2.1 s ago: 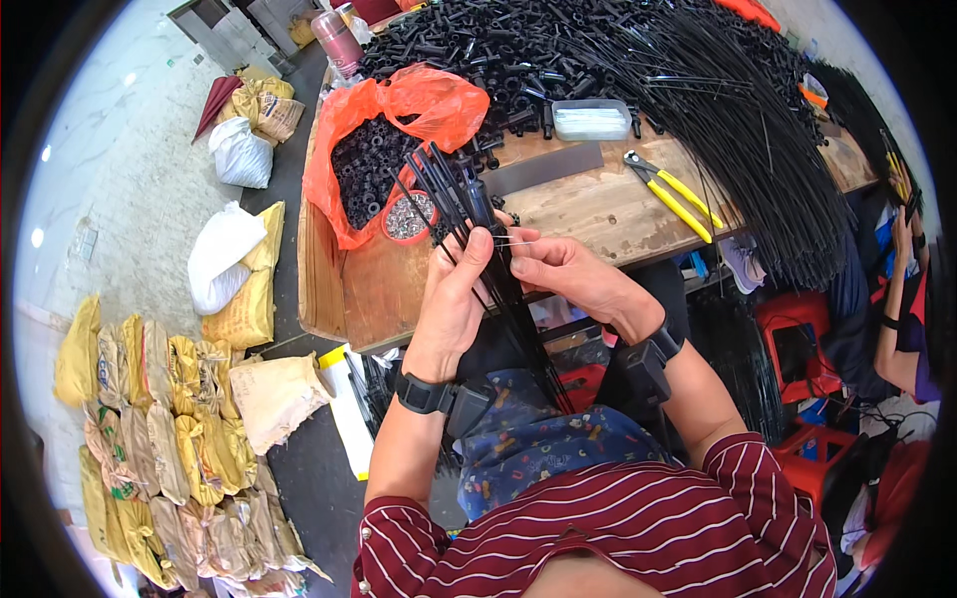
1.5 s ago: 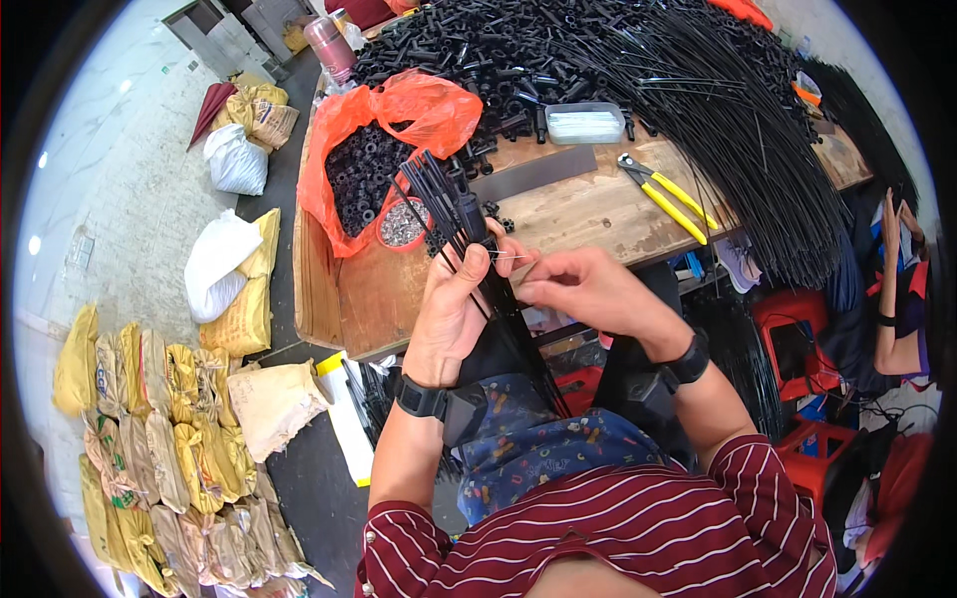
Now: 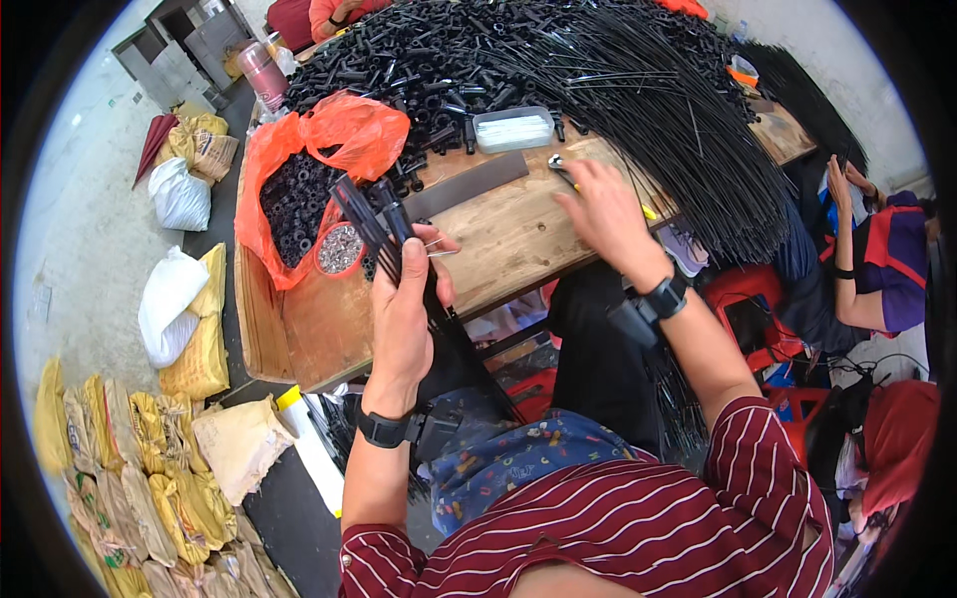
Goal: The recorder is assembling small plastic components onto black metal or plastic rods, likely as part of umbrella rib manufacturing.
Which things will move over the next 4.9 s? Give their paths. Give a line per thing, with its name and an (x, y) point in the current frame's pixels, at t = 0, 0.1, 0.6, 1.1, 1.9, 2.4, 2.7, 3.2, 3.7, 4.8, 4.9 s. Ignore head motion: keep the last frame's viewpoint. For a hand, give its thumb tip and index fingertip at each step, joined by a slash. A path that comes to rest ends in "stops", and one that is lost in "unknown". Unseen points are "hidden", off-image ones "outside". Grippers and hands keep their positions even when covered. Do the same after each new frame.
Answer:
yellow-handled cutting pliers: (595, 191) (596, 189) (507, 268) (482, 272) (491, 291) (491, 281) (489, 277) (477, 267) (492, 289) (480, 268) (481, 270)
left hand: (410, 239)/(436, 234) (417, 235)/(440, 227) (424, 226)/(447, 229) (428, 222)/(446, 230) (415, 227)/(448, 232) (411, 225)/(444, 236) (406, 228)/(440, 239) (405, 230)/(438, 239) (418, 231)/(455, 239) stops
right hand: (562, 195)/(568, 167) (581, 195)/(588, 169) (506, 273)/(499, 246) (509, 268)/(485, 224) (511, 313)/(499, 290) (523, 305)/(502, 252) (525, 285)/(508, 238) (529, 282)/(511, 229) (523, 266)/(503, 285) (548, 281)/(523, 233) (548, 283)/(523, 237)

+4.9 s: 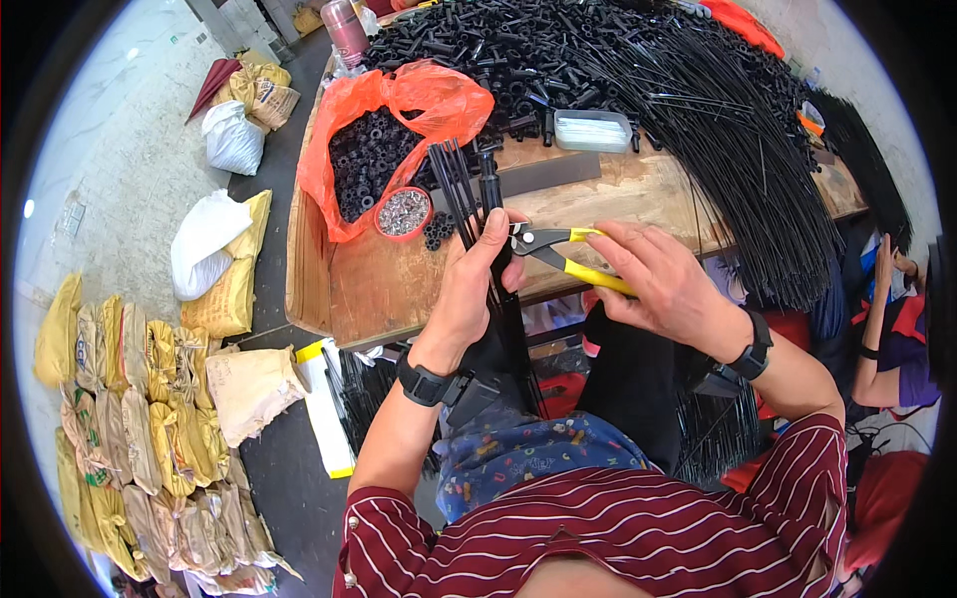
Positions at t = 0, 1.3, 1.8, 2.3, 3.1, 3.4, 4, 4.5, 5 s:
black umbrella rib assembly: (495, 277) (500, 277) (496, 278) (500, 279) (498, 280) (497, 282) (505, 278) (505, 276) (512, 286)
yellow-handled cutting pliers: (579, 254) (583, 281) (586, 280) (592, 278) (594, 267) (592, 267) (586, 285) (595, 265) (602, 278)
left hand: (495, 210)/(524, 223) (497, 211)/(530, 228) (497, 213)/(534, 229) (503, 213)/(538, 234) (505, 215)/(539, 233) (498, 214)/(541, 221) (512, 219)/(533, 225) (516, 215)/(523, 240) (527, 226)/(531, 242)
right hand: (608, 284)/(594, 235) (589, 282)/(582, 316) (595, 277)/(586, 308) (599, 280)/(592, 304) (596, 276)/(612, 294) (604, 260)/(578, 274) (588, 285)/(561, 282) (600, 283)/(578, 245) (602, 307)/(581, 291)

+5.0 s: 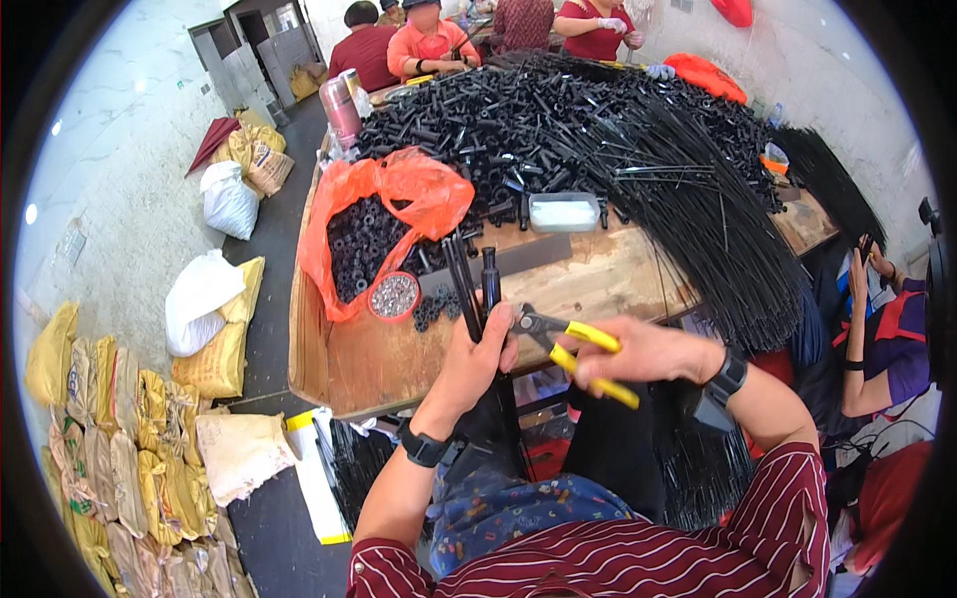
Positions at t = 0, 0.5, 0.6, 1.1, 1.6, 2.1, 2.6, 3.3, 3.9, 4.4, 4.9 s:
black umbrella rib assembly: (493, 359) (481, 351) (477, 353) (474, 354) (472, 354) (476, 352) (473, 353) (486, 356) (460, 357) (400, 387) (396, 386)
yellow-handled cutting pliers: (573, 347) (567, 316) (566, 332) (551, 336) (545, 332) (546, 345) (545, 345) (558, 358) (517, 376) (424, 260) (390, 277)
left hand: (504, 305)/(509, 318) (487, 289)/(499, 309) (476, 290)/(499, 304) (466, 289)/(493, 303) (463, 287)/(491, 297) (470, 284)/(496, 296) (465, 287)/(497, 296) (485, 295)/(517, 305) (459, 301)/(485, 312) (367, 328)/(392, 333) (370, 330)/(393, 336)
right hand: (573, 373)/(556, 359) (595, 346)/(583, 293) (590, 354)/(575, 323) (579, 364)/(575, 315) (579, 370)/(562, 317) (568, 378)/(547, 340) (584, 338)/(561, 346) (581, 362)/(551, 388) (537, 377)/(515, 422) (442, 297)/(443, 276) (416, 293)/(416, 275)

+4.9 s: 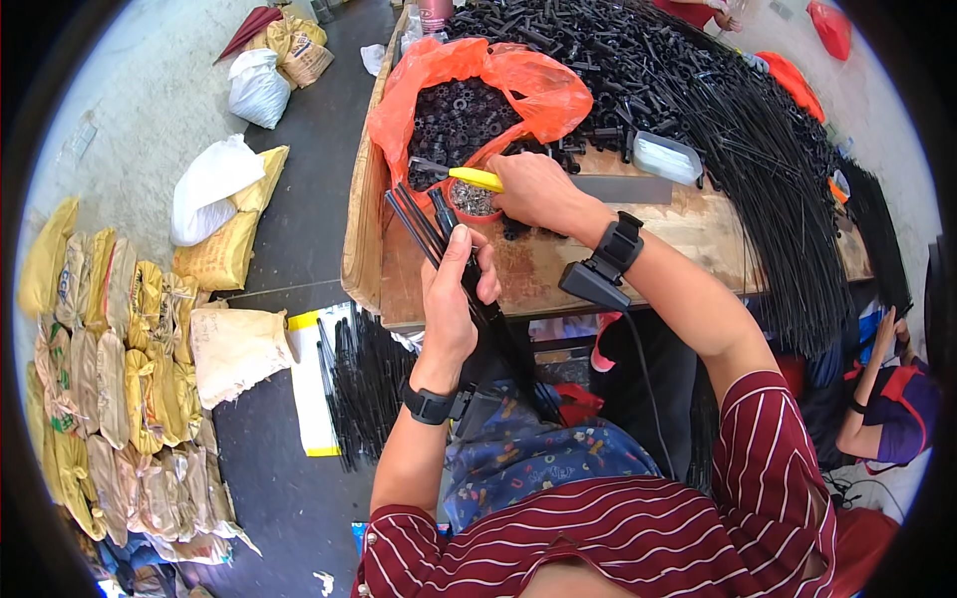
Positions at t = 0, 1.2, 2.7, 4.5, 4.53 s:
black umbrella rib assembly: (476, 303) (538, 293) (558, 291) (547, 293) (546, 292)
yellow-handled cutting pliers: (470, 176) (607, 187) (672, 205) (704, 293) (699, 293)
left hand: (458, 230)/(482, 243) (538, 217)/(548, 214) (569, 216)/(589, 219) (553, 210)/(570, 251) (552, 211)/(569, 251)
right hand: (497, 200)/(501, 181) (571, 218)/(577, 197) (581, 235)/(572, 215) (637, 291)/(633, 295) (631, 294)/(634, 293)

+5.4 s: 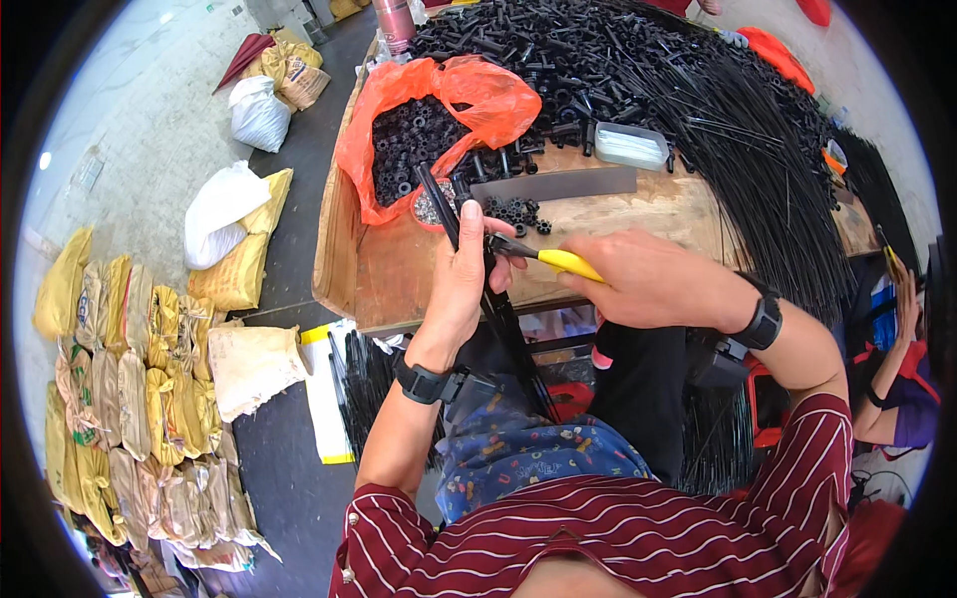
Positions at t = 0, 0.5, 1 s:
black umbrella rib assembly: (490, 295) (492, 307) (385, 408)
yellow-handled cutting pliers: (556, 259) (669, 223) (692, 249)
left hand: (471, 203)/(510, 234) (538, 310)/(540, 333) (236, 388)/(303, 388)
right hand: (573, 285)/(573, 268) (670, 238)/(682, 215) (563, 455)/(531, 390)

